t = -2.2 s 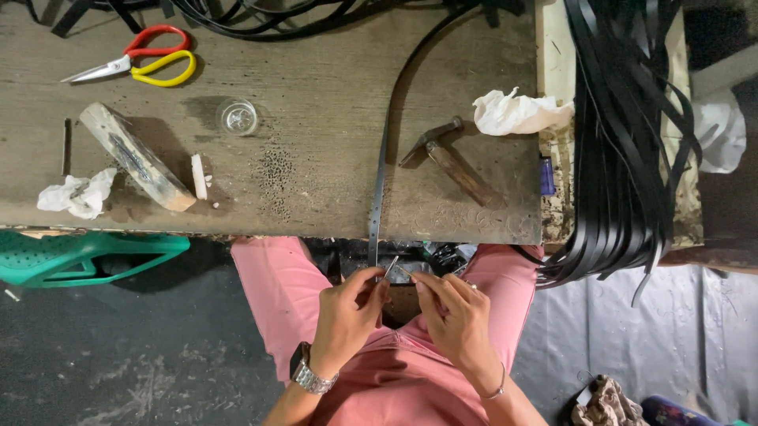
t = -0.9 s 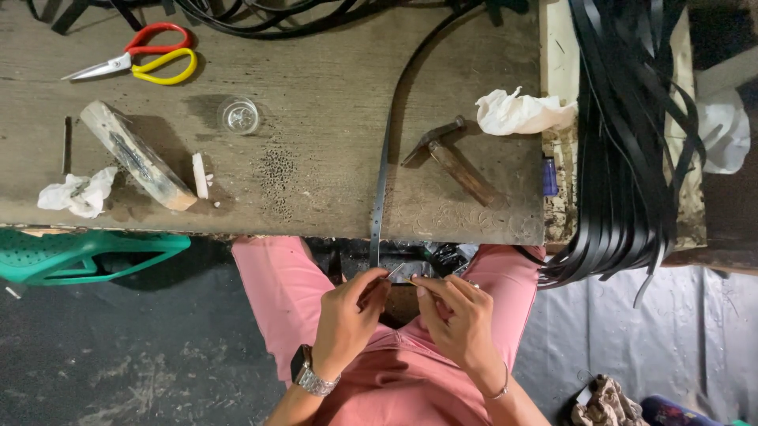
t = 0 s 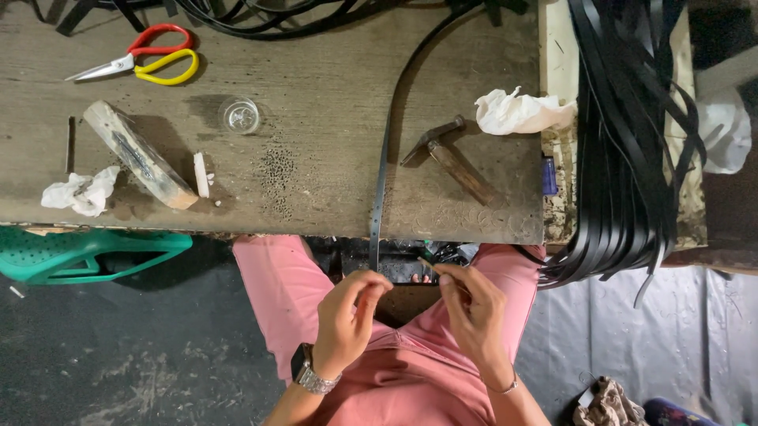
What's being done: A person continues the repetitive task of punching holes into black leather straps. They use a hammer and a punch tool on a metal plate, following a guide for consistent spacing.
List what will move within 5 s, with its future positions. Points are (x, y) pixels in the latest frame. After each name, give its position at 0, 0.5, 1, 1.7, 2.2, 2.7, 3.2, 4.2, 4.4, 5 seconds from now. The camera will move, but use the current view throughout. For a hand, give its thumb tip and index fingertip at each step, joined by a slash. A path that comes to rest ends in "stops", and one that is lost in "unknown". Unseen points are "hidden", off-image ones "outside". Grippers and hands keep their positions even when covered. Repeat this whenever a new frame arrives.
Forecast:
silver metal hole punch: (350, 265) (328, 262) (318, 263) (269, 229) (236, 101) (218, 88) (213, 91) (220, 92) (228, 88) (224, 85)
thin yellow stick: (429, 264) (495, 179) stops
left hand: (379, 288)/(387, 285) (326, 271)/(343, 267) (315, 269)/(336, 267) (257, 222)/(268, 227) (272, 177)/(274, 172) (262, 166)/(261, 176) (259, 163)/(260, 176) (257, 163)/(258, 168) stops
right hand: (444, 279)/(438, 272) (502, 200)/(498, 180) (356, 283)/(350, 269) (277, 252)/(287, 233) (226, 87)/(238, 108) (209, 85)/(218, 93) (200, 88)/(213, 98) (208, 87)/(220, 98) (216, 76)/(234, 94) (213, 72)/(233, 90)

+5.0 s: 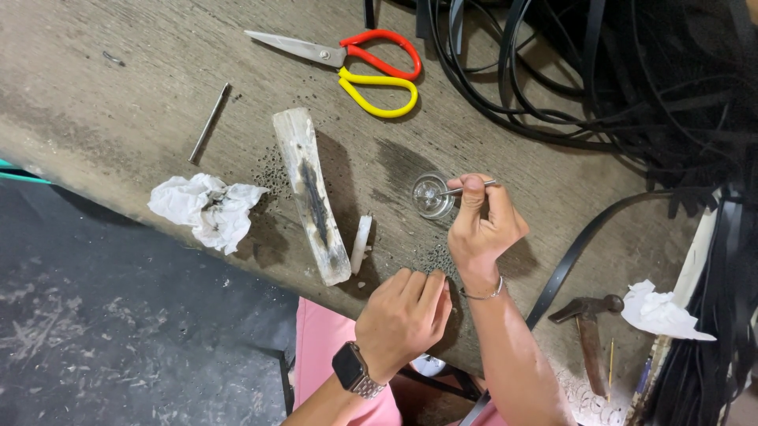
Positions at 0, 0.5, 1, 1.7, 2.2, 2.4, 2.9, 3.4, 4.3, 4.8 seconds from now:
silver metal hole punch: (465, 188) (467, 189) (465, 189) (465, 188) (464, 191) (463, 193) (466, 194) (462, 197) (483, 201) (547, 324)
left hand: (446, 286)/(438, 282) (446, 285)/(438, 283) (445, 284)/(438, 283) (445, 283)/(437, 284) (443, 286)/(434, 296) (443, 288)/(434, 297) (445, 287)/(436, 293) (446, 288)/(437, 292) (444, 287)/(435, 296) (448, 305)/(446, 300)
right hand: (476, 178)/(461, 189) (477, 176)/(461, 190) (475, 177)/(462, 191) (474, 178)/(459, 187) (473, 181)/(458, 187) (471, 184)/(458, 188) (468, 188)/(455, 191) (462, 192)/(447, 189) (487, 202)/(464, 191) (566, 306)/(538, 317)

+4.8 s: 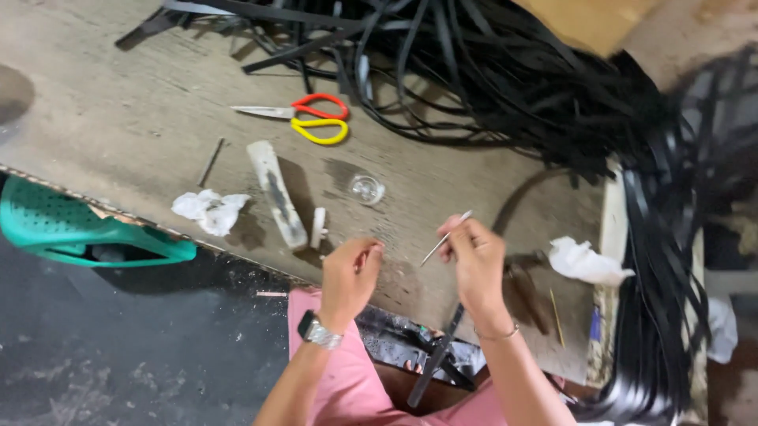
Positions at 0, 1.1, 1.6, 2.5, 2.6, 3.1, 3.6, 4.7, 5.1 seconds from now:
silver metal hole punch: (447, 238) (456, 275) (456, 262) (466, 265) (467, 266) (467, 269) (477, 281) (477, 281) (461, 257)
wooden-handled hammer: (522, 292) (522, 292) (522, 292) (522, 292) (522, 292) (522, 292) (535, 266) (535, 270) (535, 273)
long black leather strap: (500, 225) (474, 235) (482, 233) (477, 233) (479, 234) (485, 234) (495, 235) stops
left hand: (381, 249)/(381, 248) (459, 279)/(454, 272) (458, 264)/(456, 258) (472, 271)/(467, 268) (471, 271)/(466, 270) (467, 277)/(467, 274) (472, 284)/(476, 284) (475, 285)/(475, 285) (461, 256)/(464, 264)
right hand: (453, 219)/(441, 235) (455, 321)/(474, 278) (455, 314)/(475, 271) (459, 317)/(473, 266) (459, 316)/(473, 266) (457, 316)/(475, 266) (527, 276)/(538, 271) (526, 279)/(535, 260) (464, 308)/(474, 282)

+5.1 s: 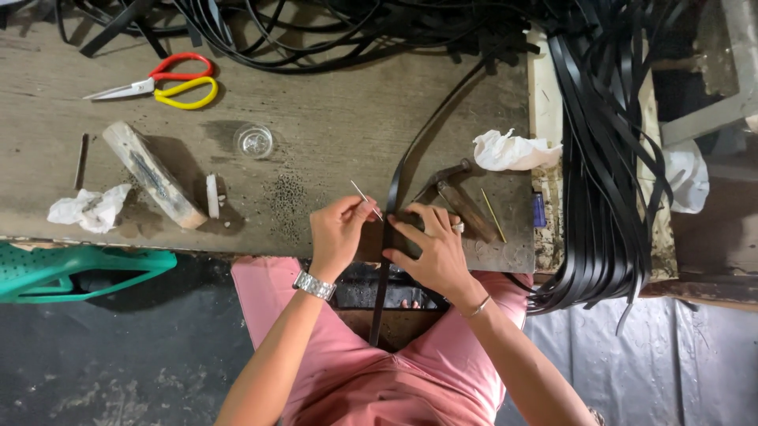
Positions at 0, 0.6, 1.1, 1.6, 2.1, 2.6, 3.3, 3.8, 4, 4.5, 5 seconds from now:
silver metal hole punch: (367, 201) (374, 209) (355, 206) (351, 201) (380, 223) (378, 217) (378, 216) (379, 218) (378, 218) (381, 220) (389, 225)
long black leather strap: (397, 174) (401, 174) (378, 177) (386, 175) (361, 166) (378, 174) stops
left hand: (367, 200)/(374, 208) (381, 211)/(381, 213) (357, 205)/(361, 206) (354, 203)/(359, 207) (385, 232)/(382, 231) (386, 224)/(383, 225) (386, 223)/(383, 225) (384, 224)/(382, 227) (384, 223)/(382, 226) (385, 225)/(384, 228) (387, 230)/(386, 233)
right hand: (386, 251)/(391, 223) (385, 254)/(396, 216) (380, 275)/(378, 227) (399, 200)/(403, 203) (354, 171)/(358, 164) (391, 245)/(388, 227) (391, 241)/(387, 219) (390, 237)/(387, 214) (390, 238)/(389, 218) (390, 239)/(386, 215) (458, 213)/(473, 204)

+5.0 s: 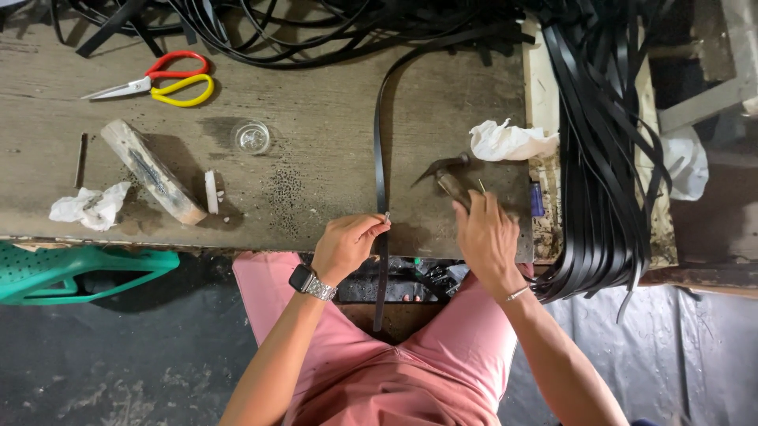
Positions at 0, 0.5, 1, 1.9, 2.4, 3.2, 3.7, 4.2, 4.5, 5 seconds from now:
silver metal hole punch: (387, 218) (389, 219) (388, 222) (373, 204) (375, 206) (384, 215) (384, 219) (385, 216) (382, 212) (370, 200)
wooden-handled hammer: (456, 191) (447, 222) (455, 188) (449, 183) (449, 183) (449, 201) (424, 219) (444, 179) stops
left hand: (386, 223)/(385, 226) (387, 226)/(386, 225) (388, 226)/(388, 226) (381, 208)/(377, 213) (383, 211)/(379, 216) (380, 220)/(381, 219) (379, 221)/(379, 223) (382, 219)/(383, 220) (382, 219)/(381, 222) (380, 206)/(379, 208)
right hand: (456, 205)/(471, 195) (451, 243)/(460, 253) (449, 198)/(464, 188) (385, 239)/(388, 219) (385, 242)/(387, 218) (442, 216)/(454, 223) (418, 241)/(435, 233) (441, 188)/(438, 170) (383, 237)/(386, 208) (386, 241)/(385, 218)

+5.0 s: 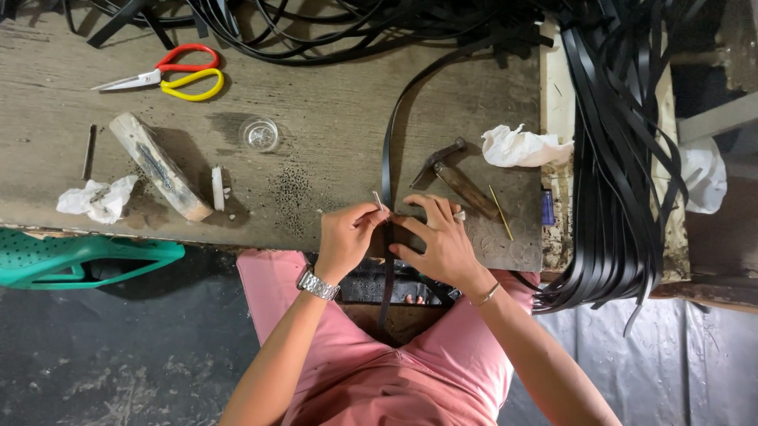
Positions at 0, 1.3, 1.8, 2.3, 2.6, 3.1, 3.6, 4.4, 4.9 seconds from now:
silver metal hole punch: (379, 204) (391, 217) (394, 219) (395, 215) (387, 208) (379, 204) (383, 206) (393, 211) (394, 214)
wooden-handled hammer: (457, 182) (453, 194) (435, 217) (457, 185) (457, 185) (457, 185) (457, 185) (456, 185) (453, 221)
right hand: (394, 246)/(394, 222) (449, 209)/(460, 209) (433, 240)/(447, 236) (436, 200)/(441, 176) (392, 232)/(392, 201) (392, 241)/(389, 209) (393, 246)/(390, 217) (452, 191)/(465, 184) (452, 240)/(458, 238)

